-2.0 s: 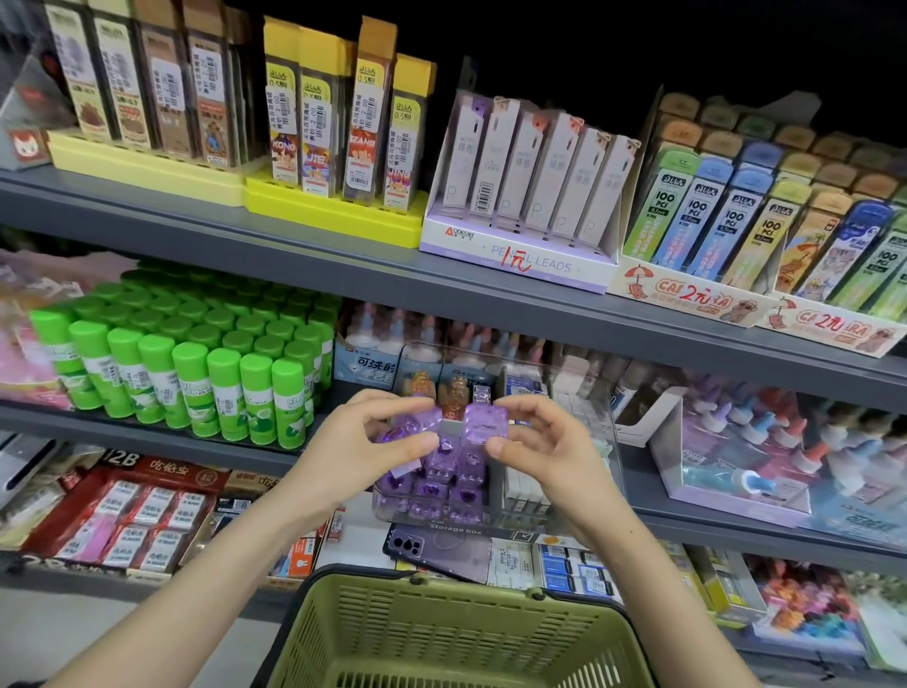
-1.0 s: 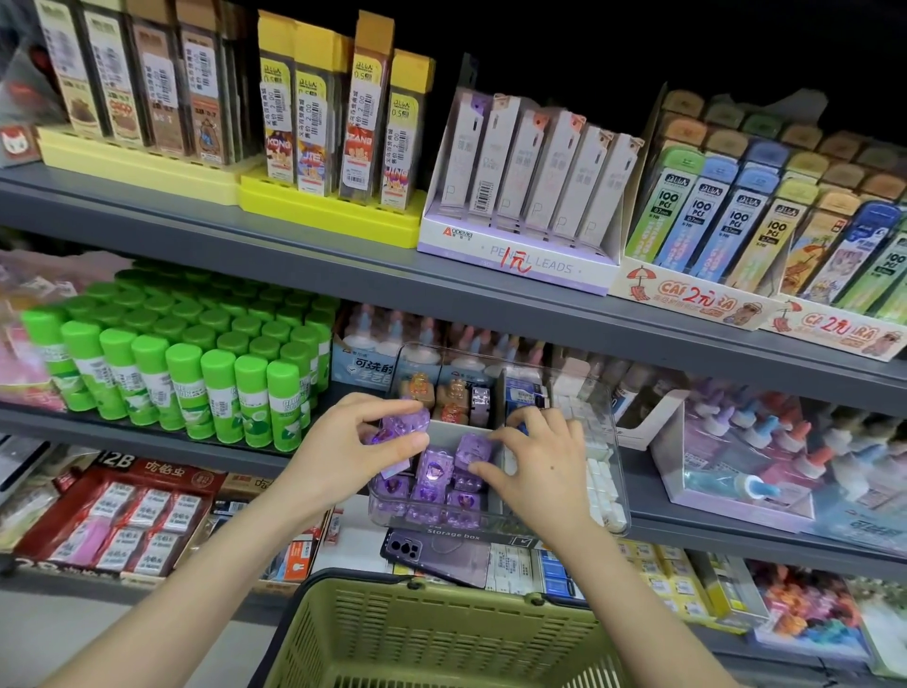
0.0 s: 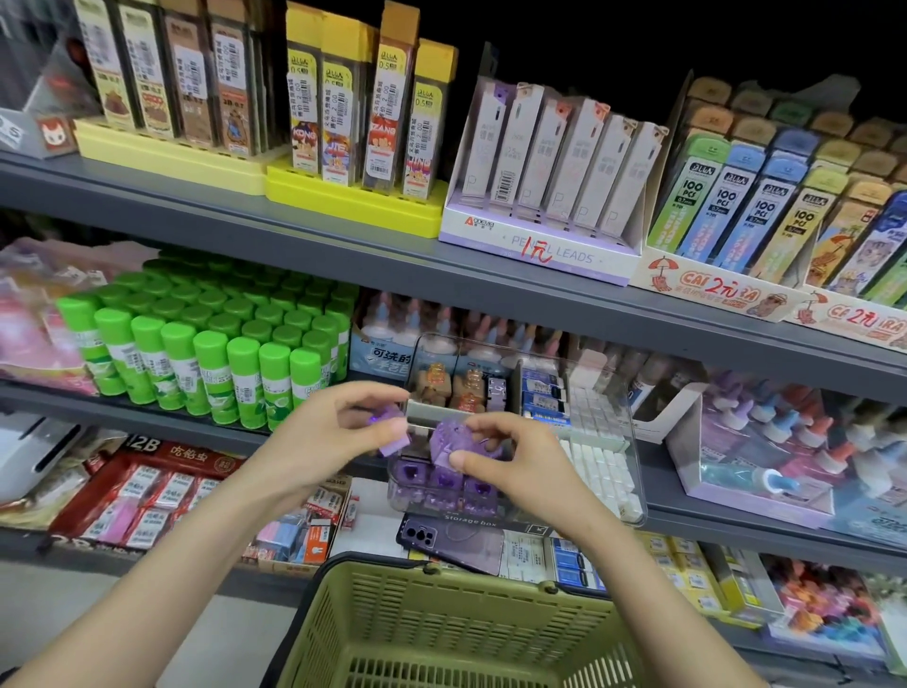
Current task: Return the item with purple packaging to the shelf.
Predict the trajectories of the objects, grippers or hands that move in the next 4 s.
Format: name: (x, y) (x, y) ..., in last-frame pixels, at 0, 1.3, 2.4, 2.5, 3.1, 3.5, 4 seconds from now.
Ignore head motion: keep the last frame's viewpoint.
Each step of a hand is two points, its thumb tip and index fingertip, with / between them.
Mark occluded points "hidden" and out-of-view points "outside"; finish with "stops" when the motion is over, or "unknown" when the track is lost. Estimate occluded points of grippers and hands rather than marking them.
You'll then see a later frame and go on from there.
purple translucent pencil sharpener: (452, 443) (490, 445) (475, 462) (472, 460) (459, 441) stops
purple translucent pencil sharpener: (390, 430) (455, 455) (449, 448) (448, 449) (424, 449) (411, 457) (416, 464)
left hand: (407, 424)/(415, 392) (460, 459)/(470, 416) (468, 448)/(451, 431) (463, 446)/(446, 436) (442, 426)/(438, 428) (406, 467)/(419, 438) (423, 475)/(422, 449)
right hand: (447, 454)/(456, 425) (492, 460)/(499, 429) (472, 472)/(481, 453) (467, 473)/(476, 455) (454, 465)/(462, 438) (447, 468)/(452, 433) (446, 464)/(455, 433)

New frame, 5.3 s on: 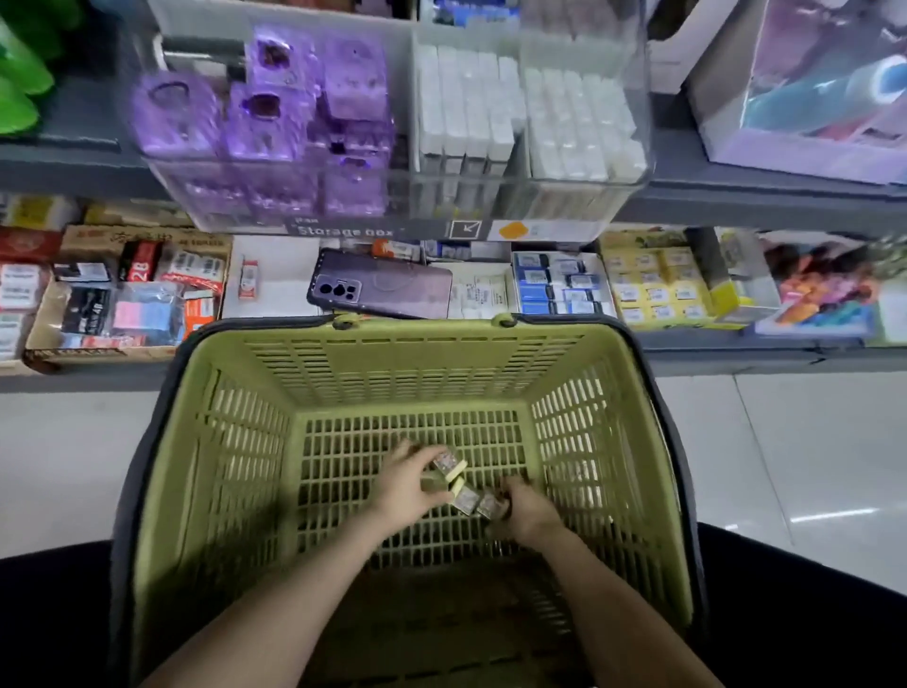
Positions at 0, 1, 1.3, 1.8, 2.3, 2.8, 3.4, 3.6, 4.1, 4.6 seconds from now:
clear sharpener with yellow cap: (492, 506) (530, 381) (523, 182) (400, 106) (390, 106) (398, 126) (395, 136) (394, 140) (392, 148) (392, 148)
clear sharpener with yellow cap: (465, 496) (455, 424) (183, 281) outside outside outside outside outside outside outside
clear sharpener with yellow cap: (449, 465) (418, 438) outside outside outside outside outside outside outside outside
left hand: (452, 494)/(448, 444) (484, 487)/(456, 399) (252, 395)/(225, 216) (130, 2)/outside outside outside outside outside (235, 70)/outside outside
right hand: (489, 519)/(501, 485) (519, 397)/(532, 363) (501, 231)/(580, 147) (345, 116)/(350, 28) (341, 126)/(347, 37) (349, 121)/(340, 51) (373, 164)/(373, 155) (351, 113)/(370, 151) outside outside

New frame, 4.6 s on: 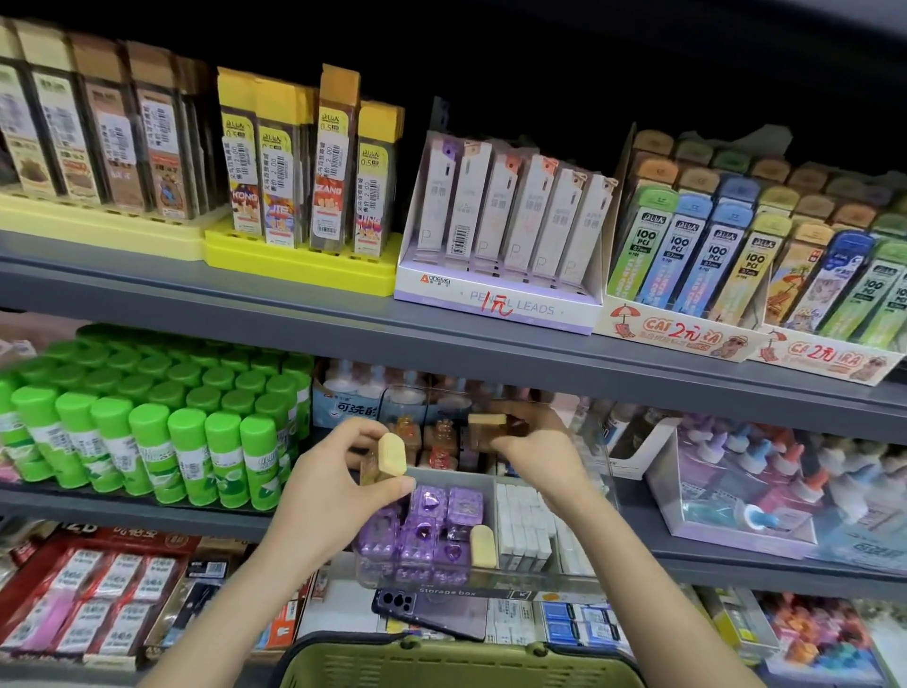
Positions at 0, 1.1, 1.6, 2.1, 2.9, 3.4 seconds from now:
clear sharpener with yellow cap: (488, 428) (481, 449) (470, 460) stops
clear sharpener with yellow cap: (385, 460) (391, 459) (388, 457) (413, 472) (482, 423) (479, 421)
left hand: (414, 483)/(395, 436) (420, 482)/(400, 436) (416, 480)/(397, 434) (446, 499)/(434, 442) (433, 482)/(388, 414) (432, 518)/(365, 423)
right hand: (490, 440)/(484, 407) (457, 451)/(461, 422) (465, 448)/(471, 451) (446, 462)/(445, 441) (469, 445)/(478, 437) (472, 461)/(490, 430)

